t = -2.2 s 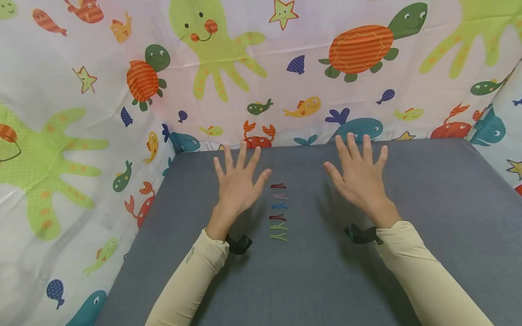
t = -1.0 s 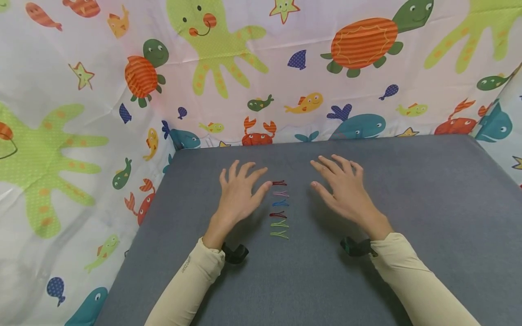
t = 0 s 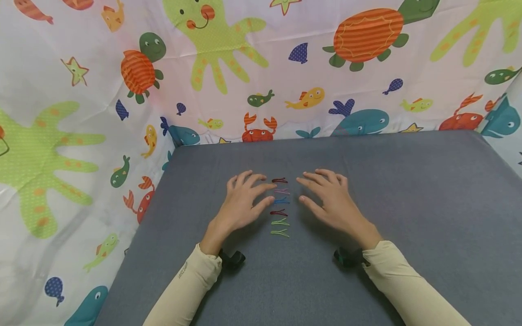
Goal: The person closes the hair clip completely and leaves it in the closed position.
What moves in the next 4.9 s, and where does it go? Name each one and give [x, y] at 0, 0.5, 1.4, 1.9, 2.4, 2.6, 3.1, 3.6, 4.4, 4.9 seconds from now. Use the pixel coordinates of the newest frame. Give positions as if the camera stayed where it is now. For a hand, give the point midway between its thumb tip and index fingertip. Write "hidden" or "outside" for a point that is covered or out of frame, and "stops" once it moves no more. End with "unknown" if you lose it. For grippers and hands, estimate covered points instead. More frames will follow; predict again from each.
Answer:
left hand: [276, 192] [275, 201] [277, 221] [277, 230] [276, 232] [277, 232] [276, 234] [276, 235] [276, 231] [276, 227]
right hand: [299, 189] [294, 201] [287, 225] [285, 231] [285, 234] [285, 234] [288, 235] [288, 237] [289, 235] [289, 231]

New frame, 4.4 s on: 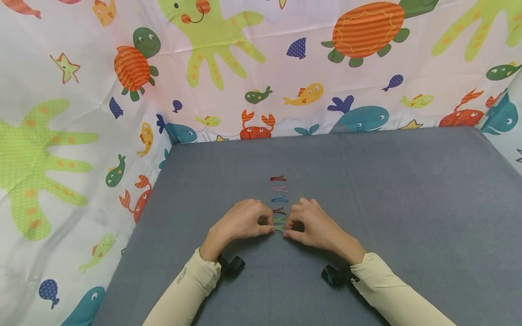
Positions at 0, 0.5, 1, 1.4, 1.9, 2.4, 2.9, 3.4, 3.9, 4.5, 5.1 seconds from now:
light green snap hair clip: [279, 228] [280, 225] [285, 217] [291, 208] [298, 199] [301, 196] [301, 194] [301, 194] [301, 195] [302, 199] [300, 200]
left hand: [274, 230] [274, 226] [280, 219] [287, 213] [294, 204] [297, 197] [296, 196] [296, 197] [297, 198] [298, 202] [298, 203]
right hand: [287, 234] [287, 230] [293, 220] [300, 211] [307, 203] [309, 200] [308, 196] [306, 196] [307, 197] stops

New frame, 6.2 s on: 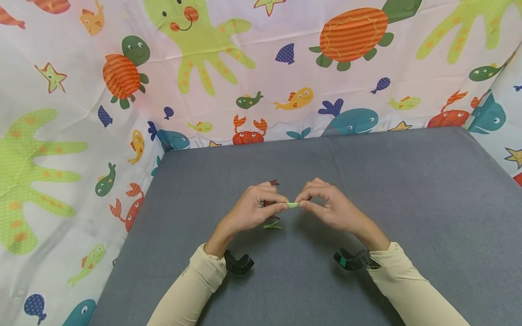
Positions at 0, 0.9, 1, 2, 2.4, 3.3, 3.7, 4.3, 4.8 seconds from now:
light green snap hair clip: [293, 205] [295, 199] [295, 199] [295, 200] [296, 205] [297, 212] [298, 220] [298, 224] [298, 225]
left hand: [290, 207] [292, 202] [292, 202] [293, 203] [294, 208] [296, 215] [297, 222] [297, 226] [298, 227]
right hand: [299, 204] [303, 200] [303, 200] [302, 201] [304, 206] [305, 214] [306, 221] [305, 226] [306, 227]

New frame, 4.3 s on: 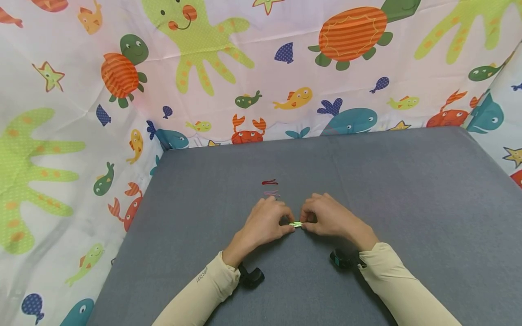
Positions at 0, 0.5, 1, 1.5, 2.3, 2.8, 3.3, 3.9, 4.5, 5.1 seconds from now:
left hand: [296, 226] [296, 227] [297, 227] [297, 226] [297, 227] [297, 226] [288, 220] [273, 222] [267, 225] [268, 229]
right hand: [304, 225] [305, 226] [305, 227] [305, 227] [305, 227] [305, 227] [300, 223] [290, 220] [282, 226] [279, 228]

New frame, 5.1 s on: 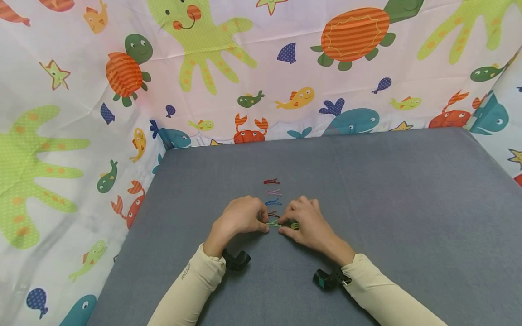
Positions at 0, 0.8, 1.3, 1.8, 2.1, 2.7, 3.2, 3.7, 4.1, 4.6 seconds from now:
light green snap hair clip: [273, 225] [274, 224] [278, 217] [280, 212] [282, 210] [285, 206] [287, 204] [289, 200] stops
left hand: [269, 227] [270, 227] [275, 218] [277, 215] [280, 212] [281, 207] [284, 205] [288, 203] stops
right hand: [280, 227] [282, 226] [286, 217] [287, 214] [289, 212] [293, 209] [293, 206] [292, 198] stops

